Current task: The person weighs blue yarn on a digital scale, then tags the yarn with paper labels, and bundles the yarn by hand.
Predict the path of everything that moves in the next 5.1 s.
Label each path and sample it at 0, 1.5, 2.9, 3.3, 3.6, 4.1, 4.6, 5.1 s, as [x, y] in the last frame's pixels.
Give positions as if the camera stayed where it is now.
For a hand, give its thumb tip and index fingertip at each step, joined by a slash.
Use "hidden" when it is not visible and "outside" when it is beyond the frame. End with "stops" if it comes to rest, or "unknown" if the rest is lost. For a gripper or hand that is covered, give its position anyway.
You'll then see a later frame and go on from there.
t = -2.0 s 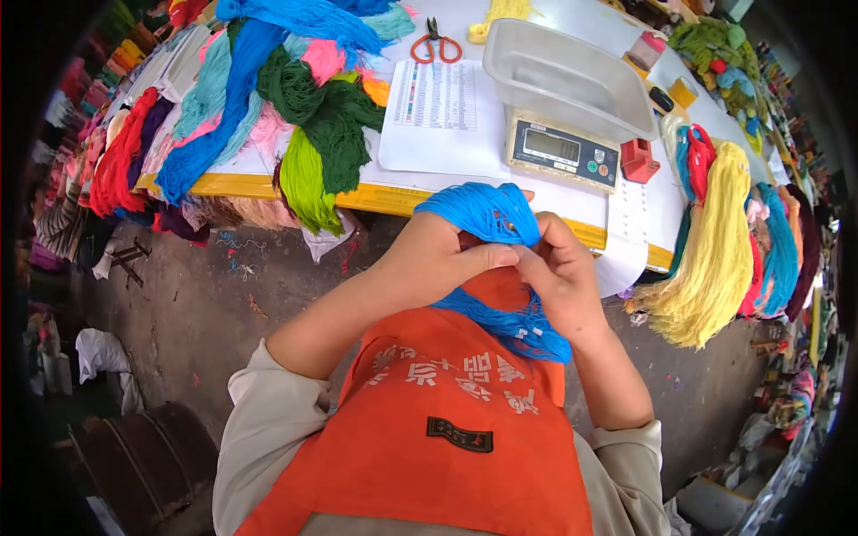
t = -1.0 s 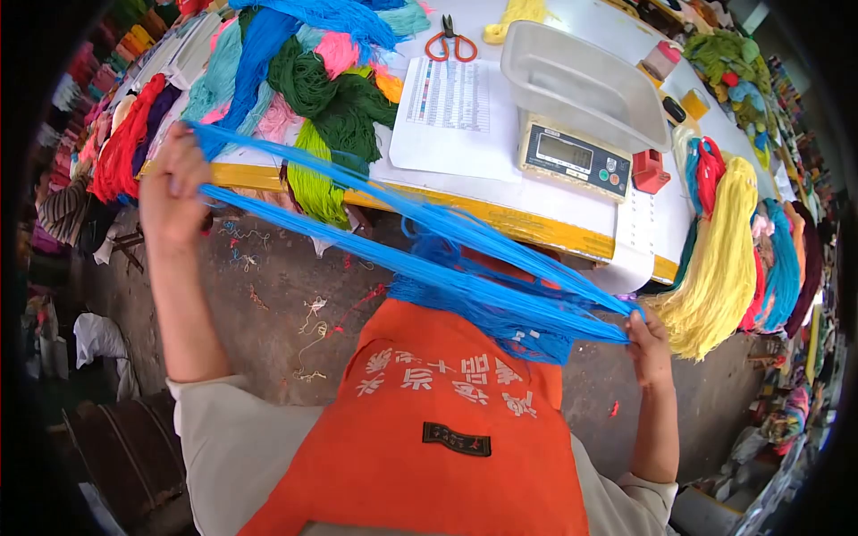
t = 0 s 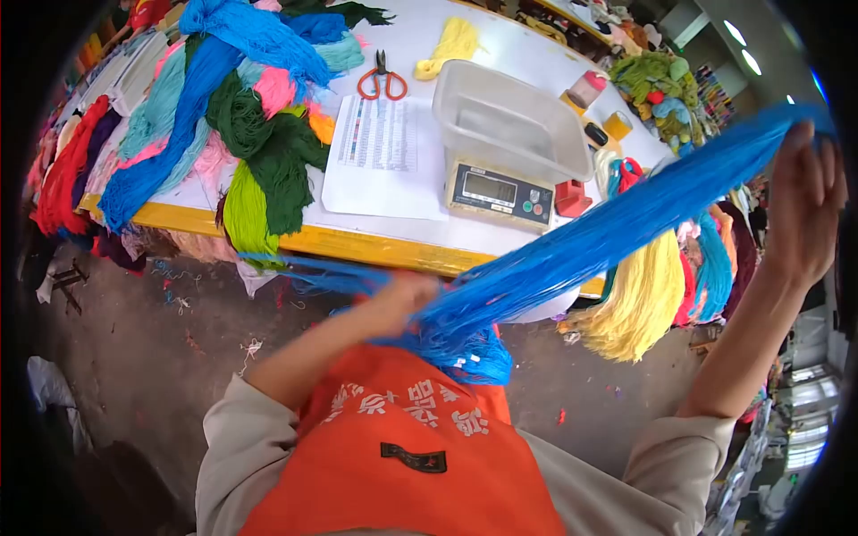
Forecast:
small blue yarn skein: [610, 228] [523, 136] [652, 344] [478, 354] [483, 346] [488, 328] [481, 328] [471, 323]
blue yarn bundle with white tags: [459, 351] [409, 327] [387, 297] [369, 310] [378, 308] [388, 303] [385, 304] [375, 299]
left hand: [430, 300]/[430, 302] [443, 344]/[447, 355] [457, 329]/[479, 294] [478, 329]/[496, 315] [477, 320]/[488, 311] [472, 324]/[482, 310] [470, 330]/[479, 319] [461, 326]/[469, 320]

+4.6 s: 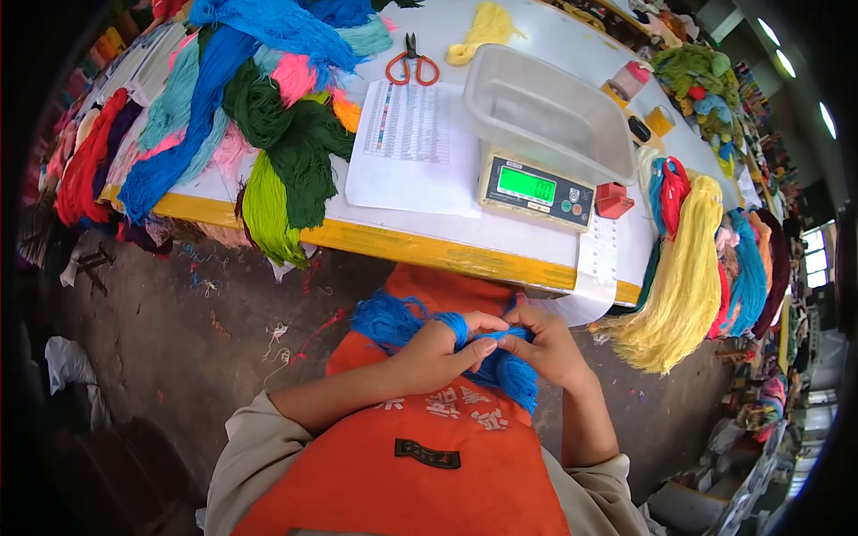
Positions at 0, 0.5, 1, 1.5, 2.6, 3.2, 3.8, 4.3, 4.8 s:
small blue yarn skein: [507, 346] [497, 338] [482, 296] [490, 325] [536, 374] [529, 400] [506, 436] [533, 405] [531, 378]
blue yarn bundle with white tags: [402, 322] [396, 317] [455, 330] [465, 327] [440, 331] [421, 352] [393, 387] [424, 357] [419, 332]
left hand: [495, 345]/[506, 332] [487, 339]/[495, 332] [458, 273]/[475, 263] [431, 252]/[452, 237] [501, 361]/[517, 343] [489, 379]/[505, 364] [460, 415]/[478, 400] [488, 387]/[502, 376] [487, 359]/[500, 348]
right hand: [499, 341]/[507, 330] [486, 337]/[488, 326] [513, 327]/[515, 333] [588, 356]/[593, 359] [591, 262]/[599, 249] [593, 260]/[601, 250] [593, 263]/[602, 256] [598, 260]/[608, 254] [608, 263]/[611, 262]

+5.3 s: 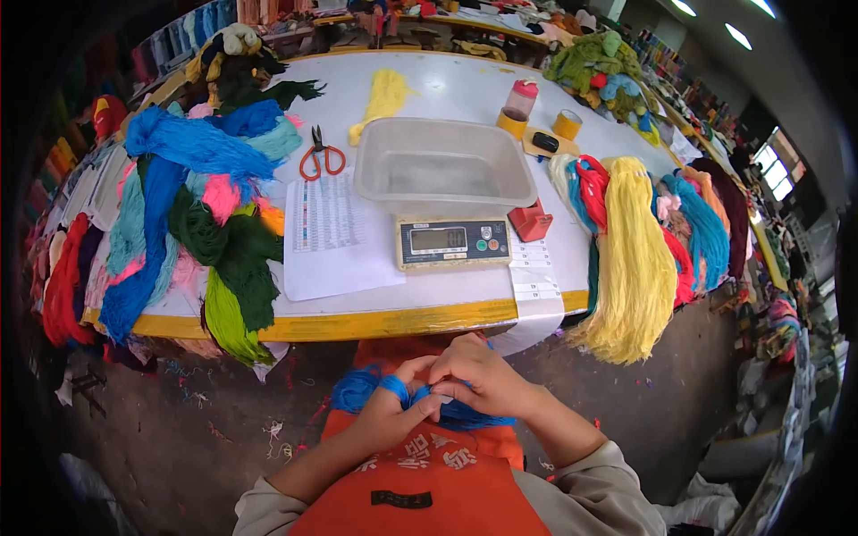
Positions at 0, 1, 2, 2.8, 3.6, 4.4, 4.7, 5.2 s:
small blue yarn skein: [463, 411] [454, 420] [452, 419] [446, 429] [447, 432] stops
blue yarn bundle with white tags: [365, 389] [364, 395] [365, 392] [358, 401] [360, 406] stops
small white paper label: [441, 397] [433, 393] [427, 396] [426, 408] [434, 411] [431, 415] hidden hidden
left hand: [439, 399]/[441, 364] [439, 410]/[433, 356] [432, 408]/[437, 372] [428, 416]/[431, 382] [435, 423]/[433, 416] [435, 428]/[419, 426] [435, 429]/[422, 424] [433, 427]/[425, 418]
right hand: [439, 393]/[438, 382] [434, 394]/[421, 379] [430, 393]/[426, 391] [426, 400]/[421, 392] [440, 399]/[435, 388] [435, 417]/[431, 407] stops

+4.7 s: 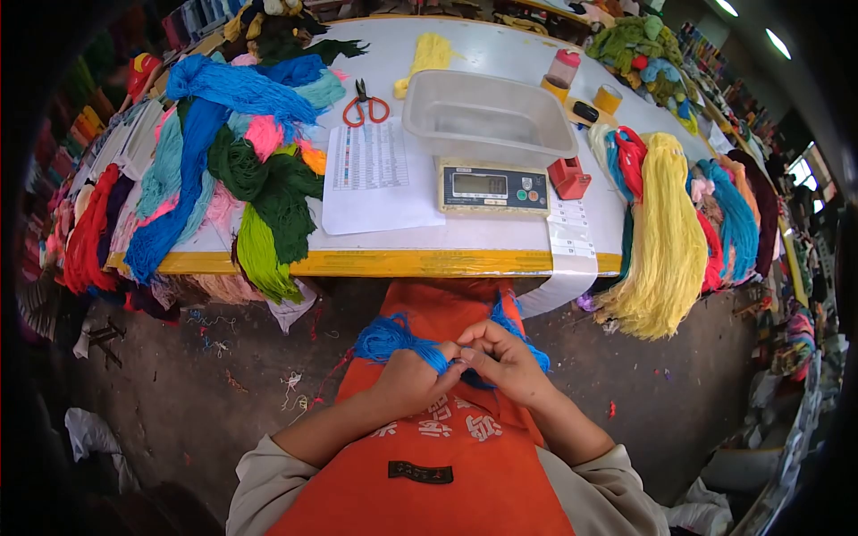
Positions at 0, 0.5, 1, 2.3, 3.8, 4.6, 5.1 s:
small blue yarn skein: [479, 378] [479, 376] [477, 376] [486, 361] [476, 349] [480, 348] [475, 356]
small white paper label: hidden hidden hidden [455, 365] hidden [466, 333] [461, 343]
left hand: [464, 369]/[451, 362] [462, 367]/[454, 357] [461, 373]/[450, 367] [456, 360]/[460, 371] [459, 333]/[462, 343] [459, 328]/[463, 341] [455, 337]/[457, 350]
right hand: [466, 356]/[461, 345] [466, 352]/[461, 341] [462, 356]/[458, 347] [462, 366]/[469, 359] [470, 339]/[470, 322] [477, 333]/[476, 321] [466, 339]/[465, 333]

